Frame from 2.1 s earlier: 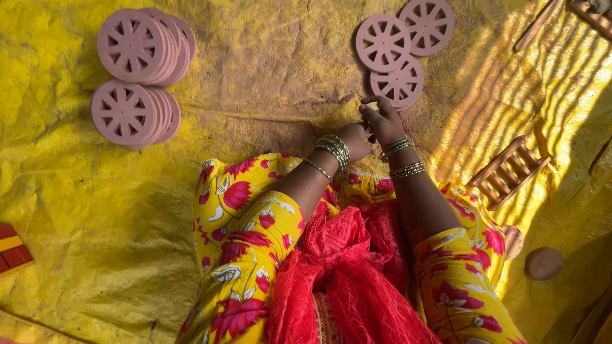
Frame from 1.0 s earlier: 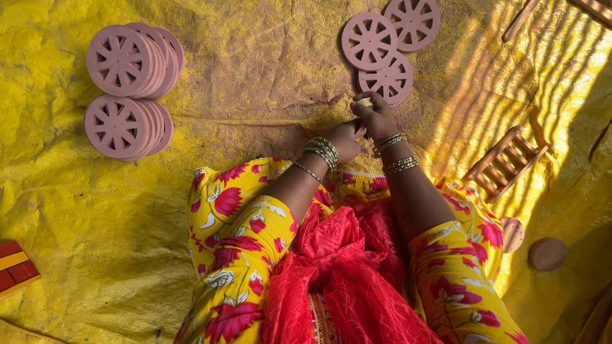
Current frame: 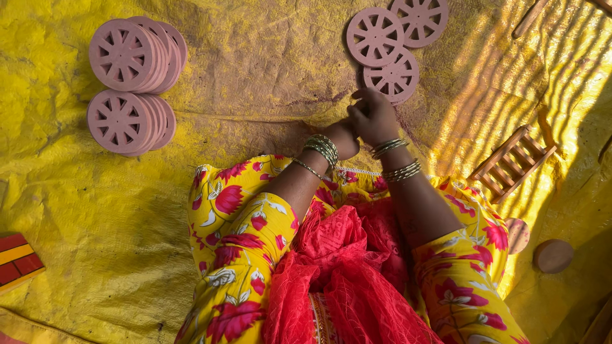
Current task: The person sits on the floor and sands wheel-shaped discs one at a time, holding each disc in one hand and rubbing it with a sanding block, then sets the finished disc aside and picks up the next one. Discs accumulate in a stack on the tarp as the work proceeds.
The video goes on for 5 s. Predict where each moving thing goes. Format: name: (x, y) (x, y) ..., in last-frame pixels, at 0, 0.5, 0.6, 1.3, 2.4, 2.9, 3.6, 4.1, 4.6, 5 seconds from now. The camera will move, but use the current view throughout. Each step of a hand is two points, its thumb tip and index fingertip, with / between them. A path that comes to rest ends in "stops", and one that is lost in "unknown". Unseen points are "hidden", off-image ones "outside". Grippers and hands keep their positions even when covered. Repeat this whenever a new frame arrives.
pink spoked wheel disc: (366, 125) (367, 126) (361, 125) hidden hidden (357, 122) (356, 105) (342, 92) (338, 68) (370, 107)
left hand: (352, 143)/(361, 122) (351, 141)/(359, 123) (352, 140)/(364, 119) (361, 139)/(370, 124) (347, 146)/(355, 131) (345, 140)/(359, 115) (351, 93)/(369, 84) (332, 86)/(350, 75) (310, 65)/(323, 55) (372, 97)/(372, 101)
right hand: (356, 110)/(359, 101) (371, 91)/(369, 91) (362, 97)/(361, 92) (342, 119)/(341, 115) (348, 106)/(345, 107) (368, 97)/(362, 99) (369, 82)/(377, 59) (353, 95)/(359, 68) (346, 138)/(335, 106) (382, 124)/(388, 95)

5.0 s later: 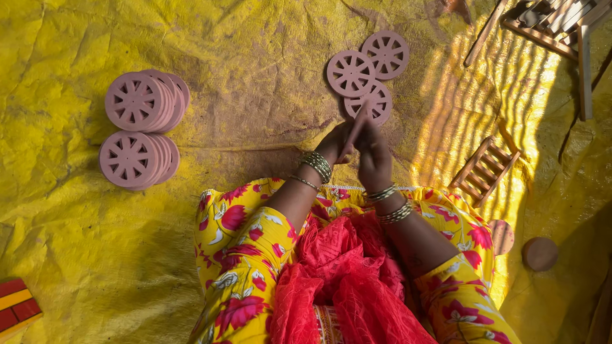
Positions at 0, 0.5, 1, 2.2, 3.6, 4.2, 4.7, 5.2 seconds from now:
pink spoked wheel disc: (354, 132) (332, 128) (337, 141) (335, 139) (333, 137) (340, 140) (339, 142) (323, 128)
small dark sanding block: hidden (348, 124) (352, 128) (353, 121) (349, 122) (363, 121) (374, 117) (335, 130)
left hand: (355, 123)/(355, 128) (319, 114)/(342, 110) (341, 129)/(349, 129) (328, 126)/(344, 118) (326, 123)/(343, 118) (345, 142)/(346, 115) (335, 130)/(346, 117) (314, 116)/(329, 110)
right hand: (365, 144)/(368, 118) (351, 134)/(353, 118) (349, 131)/(355, 127) (349, 124)/(352, 117) (345, 125)/(348, 121) (350, 123)/(354, 123) (368, 114)/(376, 122) (328, 138)/(329, 136)

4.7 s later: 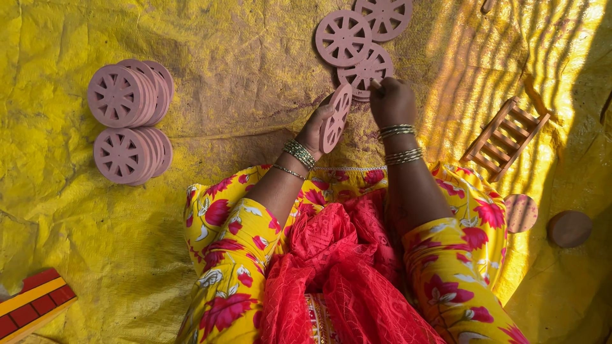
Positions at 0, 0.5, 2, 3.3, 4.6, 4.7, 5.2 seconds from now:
pink spoked wheel disc: (337, 118) (318, 104) (327, 110) (319, 102) (321, 102) (305, 96) (319, 100)
small dark sanding block: (375, 86) (329, 107) (330, 107) (330, 112) (346, 101) (328, 109) (346, 100)
left hand: (330, 106)/(345, 88) (306, 92)/(325, 83) (323, 91)/(332, 81) (315, 91)/(318, 69) (300, 96)/(322, 84) (285, 90)/(306, 78) (296, 99)/(322, 89)
right hand: (368, 83)/(378, 91) (321, 117)/(323, 114) (330, 118)/(334, 112) (325, 119)/(335, 120) (332, 102)/(333, 100) (322, 112)/(325, 109) (334, 102)/(332, 100)

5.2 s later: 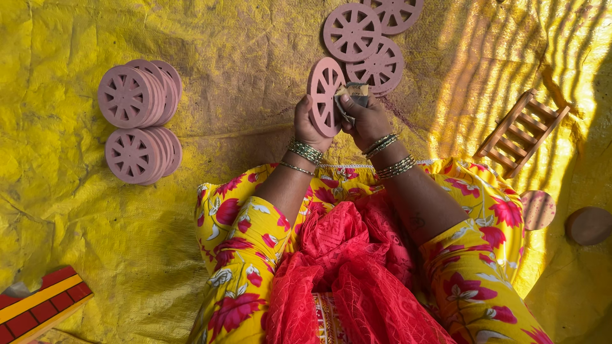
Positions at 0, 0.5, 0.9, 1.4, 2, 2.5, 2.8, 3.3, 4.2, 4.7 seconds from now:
pink spoked wheel disc: (327, 97) (321, 96) (321, 94) (323, 95) (335, 101) (339, 99) (333, 98) (332, 100) (336, 100) (349, 107)
small dark sanding block: (355, 96) (338, 103) (340, 102) (338, 104) (360, 95) (362, 94) (350, 99) (357, 95) (362, 88) (384, 79)
left hand: (304, 95)/(330, 85) (314, 87)/(321, 62) (297, 82)/(327, 74) (305, 83)/(327, 76) (329, 93)/(346, 88) (328, 99)/(348, 88) (323, 89)/(343, 85) (322, 97)/(342, 90) (320, 95)/(344, 94) (337, 107)/(356, 100)
right hand: (343, 98)/(341, 95) (332, 110)/(338, 105) (333, 110)/(340, 104) (338, 108)/(341, 105) (348, 102)/(354, 95) (356, 96)/(365, 95) (345, 106)/(352, 99) (345, 102)/(350, 98) (351, 90)/(356, 83) (369, 79)/(374, 73)

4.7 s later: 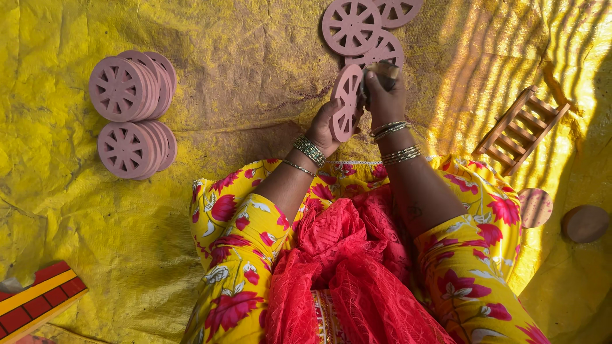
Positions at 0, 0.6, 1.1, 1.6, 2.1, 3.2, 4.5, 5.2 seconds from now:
pink spoked wheel disc: (347, 102) (329, 94) (352, 108) (331, 112) (339, 102) stops
small dark sanding block: (383, 74) (339, 86) (370, 68) hidden hidden (346, 97) (359, 87) (360, 87)
left hand: (335, 102)/(354, 95) (319, 90)/(336, 77) (347, 103)/(363, 87) (339, 104)/(341, 120) (337, 106)/(339, 93) (335, 109)/(331, 85) (342, 116)/(336, 102) (341, 112)/(338, 100)
right hand: (368, 73)/(373, 68) (341, 95)/(337, 80) (371, 74)/(370, 62) (334, 117)/(336, 93) (354, 102)/(360, 81) (343, 100)/(341, 92) (347, 90)/(352, 86) (352, 92)/(358, 87)

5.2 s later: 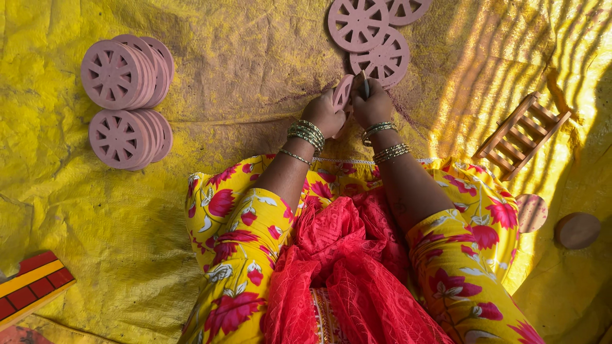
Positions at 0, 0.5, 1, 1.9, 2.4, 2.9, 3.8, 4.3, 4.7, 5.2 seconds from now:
pink spoked wheel disc: (341, 103) (338, 104) (338, 103) (344, 106) (337, 102) (341, 102) (341, 100) (330, 80) (326, 83) (344, 94)
small dark sanding block: (362, 84) (355, 87) (347, 90) (355, 86) hidden hidden hidden (359, 78) (378, 64) (373, 73)
left hand: (342, 109)/(340, 96) (337, 107)/(337, 88) (341, 105)/(332, 93) (348, 109)/(347, 84) (323, 80)/(330, 86) (336, 86)/(343, 83) (329, 80)/(329, 88) (303, 61)/(300, 53) (290, 70)/(339, 60) (334, 94)/(355, 83)
right hand: (354, 89)/(360, 85) (347, 93)/(351, 82) (344, 98)/(343, 88) (350, 89)/(348, 82) (333, 112)/(329, 108) (342, 100)/(342, 100) (328, 146)/(323, 142) (346, 97)/(351, 63) (369, 75)/(374, 52) (356, 80)/(362, 77)

